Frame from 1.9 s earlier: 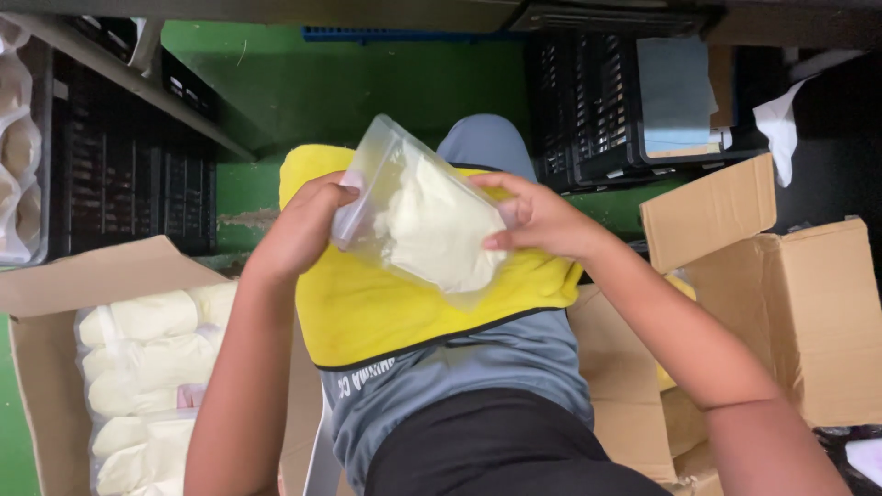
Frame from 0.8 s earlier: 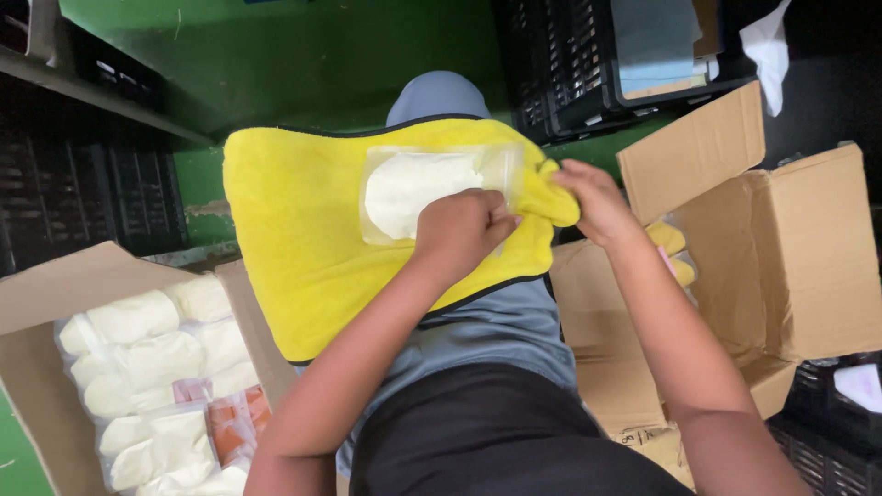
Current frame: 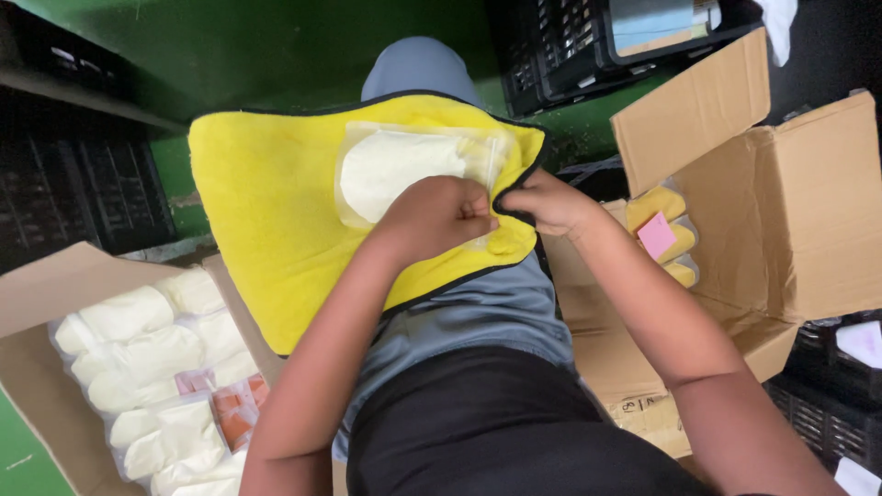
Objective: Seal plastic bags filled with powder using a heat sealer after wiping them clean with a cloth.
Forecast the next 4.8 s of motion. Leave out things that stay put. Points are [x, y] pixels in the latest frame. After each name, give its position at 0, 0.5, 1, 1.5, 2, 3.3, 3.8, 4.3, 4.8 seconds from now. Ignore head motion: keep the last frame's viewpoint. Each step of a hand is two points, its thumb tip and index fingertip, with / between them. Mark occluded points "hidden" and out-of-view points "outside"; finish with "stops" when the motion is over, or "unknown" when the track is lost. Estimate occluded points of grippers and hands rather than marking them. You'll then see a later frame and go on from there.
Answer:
clear pouch of pale yellow powder: [418, 176] [417, 177] [417, 185] [421, 197] [416, 190] [412, 183] [415, 187] stops
left hand: [490, 229]/[478, 227] [498, 213]/[497, 205] [487, 159]/[480, 157] [487, 136]/[473, 137] [479, 131]/[468, 138] [479, 117]/[464, 128] [478, 119]/[467, 129] [483, 128]/[471, 134] [484, 111]/[476, 121]
right hand: [493, 208]/[480, 175] [515, 163]/[513, 181] [506, 158]/[498, 140] [498, 160]/[495, 159] [505, 154]/[490, 153] [499, 151]/[481, 136] [495, 157]/[485, 131] [512, 150]/[497, 133] [486, 218]/[458, 173]

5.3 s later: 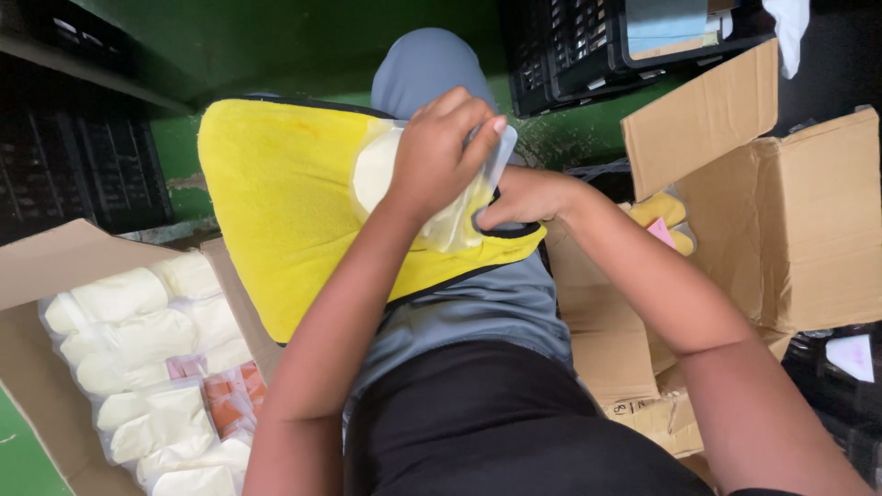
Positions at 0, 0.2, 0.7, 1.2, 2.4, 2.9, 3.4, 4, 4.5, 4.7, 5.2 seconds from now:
clear pouch of pale yellow powder: [433, 186] [426, 172] [421, 181] [413, 152] [372, 223] outside hidden outside outside stops
yellow cloth with black trim: [356, 214] [362, 211] [364, 210] [375, 207] [388, 255] stops
left hand: [499, 121]/[485, 134] [469, 103]/[454, 126] [495, 130]/[483, 141] [415, 89]/[420, 99] [410, 237]/[388, 169] [350, 47]/outside unknown
right hand: [486, 218]/[464, 209] [520, 180]/[504, 167] [510, 135]/[502, 128] [526, 199]/[534, 163] [387, 223]/[385, 226] unknown

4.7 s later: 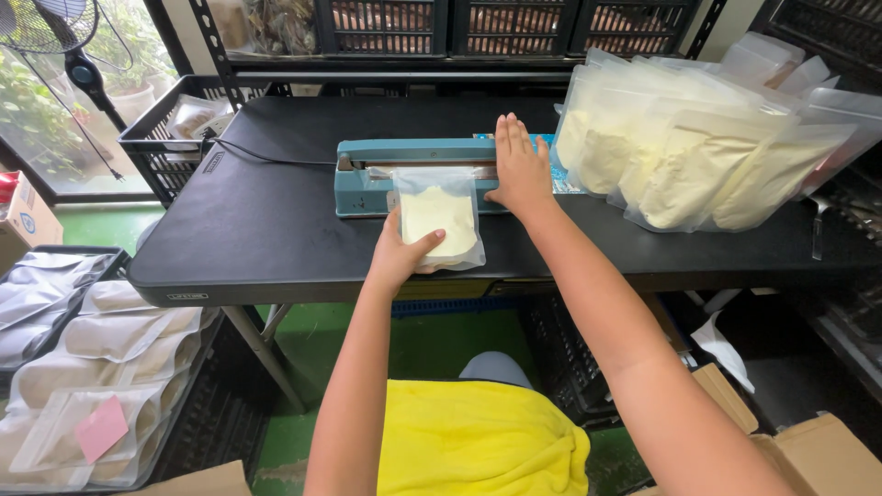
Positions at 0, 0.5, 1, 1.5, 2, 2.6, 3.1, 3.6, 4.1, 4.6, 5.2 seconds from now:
clear pouch of pale yellow powder: [438, 218] [437, 217] [438, 218] [437, 217] [438, 219] [440, 218] [436, 216] [434, 201] [523, 200] [661, 176] [674, 181]
blue heat sealer with hinged lever: [442, 168] [440, 167] [441, 167] [442, 166] [445, 166] [443, 167] [439, 164] [427, 161] [411, 172] stops
left hand: [448, 230]/[402, 208] [444, 229]/[400, 208] [446, 229]/[403, 209] [448, 229]/[404, 208] [449, 231]/[406, 209] [448, 230]/[405, 209] [441, 225]/[405, 208] [438, 215]/[402, 200] [528, 244]/[487, 187] [610, 222]/[602, 192] [652, 263]/[658, 227]
right hand: [490, 198]/[499, 121] [489, 197]/[498, 121] [489, 198]/[499, 125] [489, 196]/[500, 128] [491, 196]/[501, 129] [489, 196]/[500, 127] [493, 190]/[497, 105] [505, 148]/[488, 78] [538, 141]/[539, 121] [682, 129]/[674, 131] [713, 128]/[709, 126]

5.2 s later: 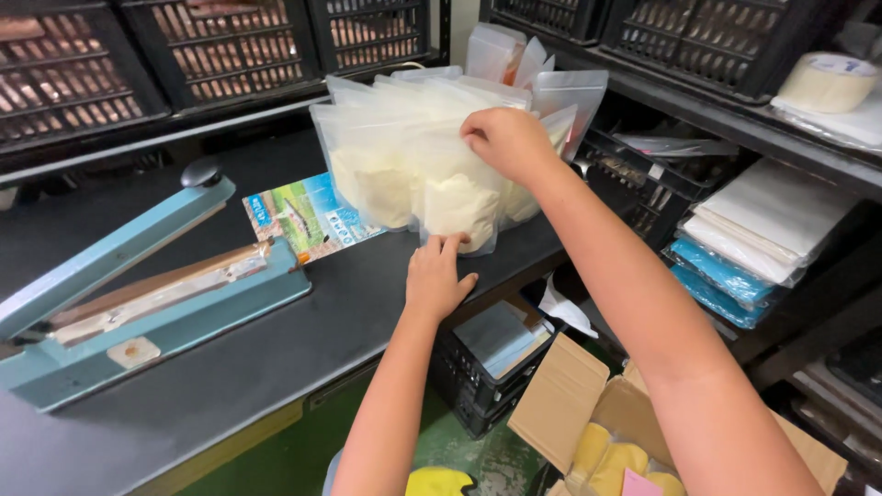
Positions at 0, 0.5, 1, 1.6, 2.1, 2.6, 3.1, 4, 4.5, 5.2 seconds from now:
left hand: [474, 280]/[465, 242] [426, 305]/[421, 277] outside outside outside outside outside outside outside outside
right hand: [469, 138]/[465, 136] [426, 176]/[412, 147] [112, 394]/[64, 377] outside outside outside outside outside outside outside

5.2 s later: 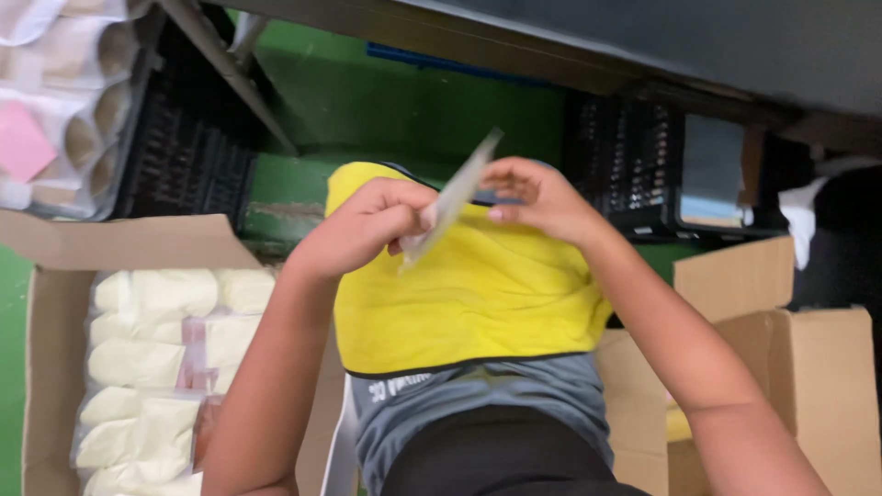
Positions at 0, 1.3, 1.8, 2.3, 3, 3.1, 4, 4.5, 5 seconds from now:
clear pouch of pale yellow powder: [449, 201] [607, 236] [620, 242] [598, 255] [593, 270] [593, 269] [562, 271] stops
yellow cloth with black trim: [462, 282] [495, 263] [472, 262] [471, 261] [487, 262] [489, 262] [479, 260] stops
left hand: [424, 227]/[417, 241] [593, 289]/[580, 294] [576, 314]/[568, 312] [592, 323]/[577, 320] [600, 245]/[588, 244] [599, 249]/[586, 245] [585, 239]/[567, 247] stops
right hand: [485, 218]/[481, 174] [626, 301]/[617, 273] [565, 319]/[558, 297] [592, 279]/[579, 274] [610, 280]/[592, 272] [608, 280]/[590, 271] [590, 269]/[585, 242] [580, 265]/[577, 244] [582, 274]/[584, 251]

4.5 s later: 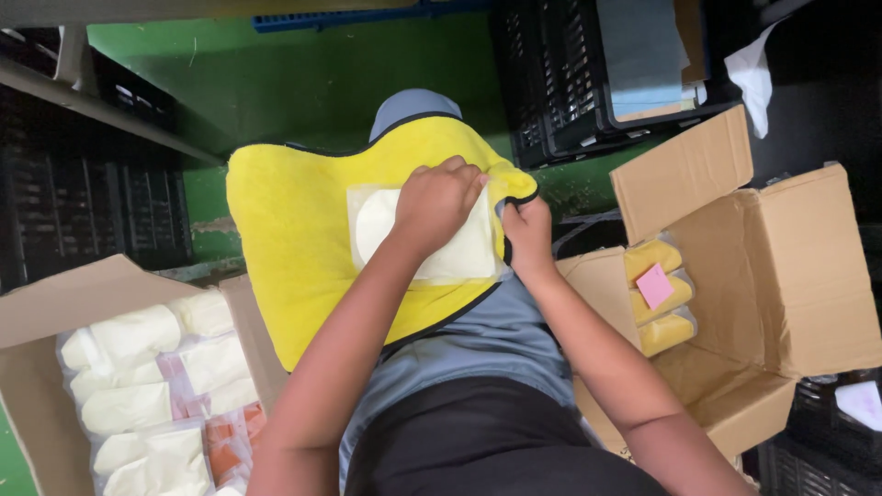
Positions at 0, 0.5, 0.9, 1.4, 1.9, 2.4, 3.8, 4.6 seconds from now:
clear pouch of pale yellow powder: [425, 234] [428, 238] [430, 238] [432, 240] [423, 217] [371, 151] [430, 224] [430, 228]
yellow cloth with black trim: [369, 237] [372, 240] [373, 240] [369, 242] [374, 237] [411, 247] [373, 243] [365, 245]
left hand: [483, 176]/[475, 186] [483, 181]/[479, 191] [487, 181]/[481, 190] [490, 187]/[481, 194] [491, 171]/[476, 170] [335, 159]/[342, 180] [518, 277]/[511, 272] [491, 182]/[480, 192]
right hand: [508, 206]/[499, 184] [509, 215]/[506, 190] [515, 205]/[508, 186] [499, 192]/[498, 195] [502, 225]/[497, 211] [537, 227]/[529, 207] [519, 204]/[518, 217] [515, 207]/[512, 186]

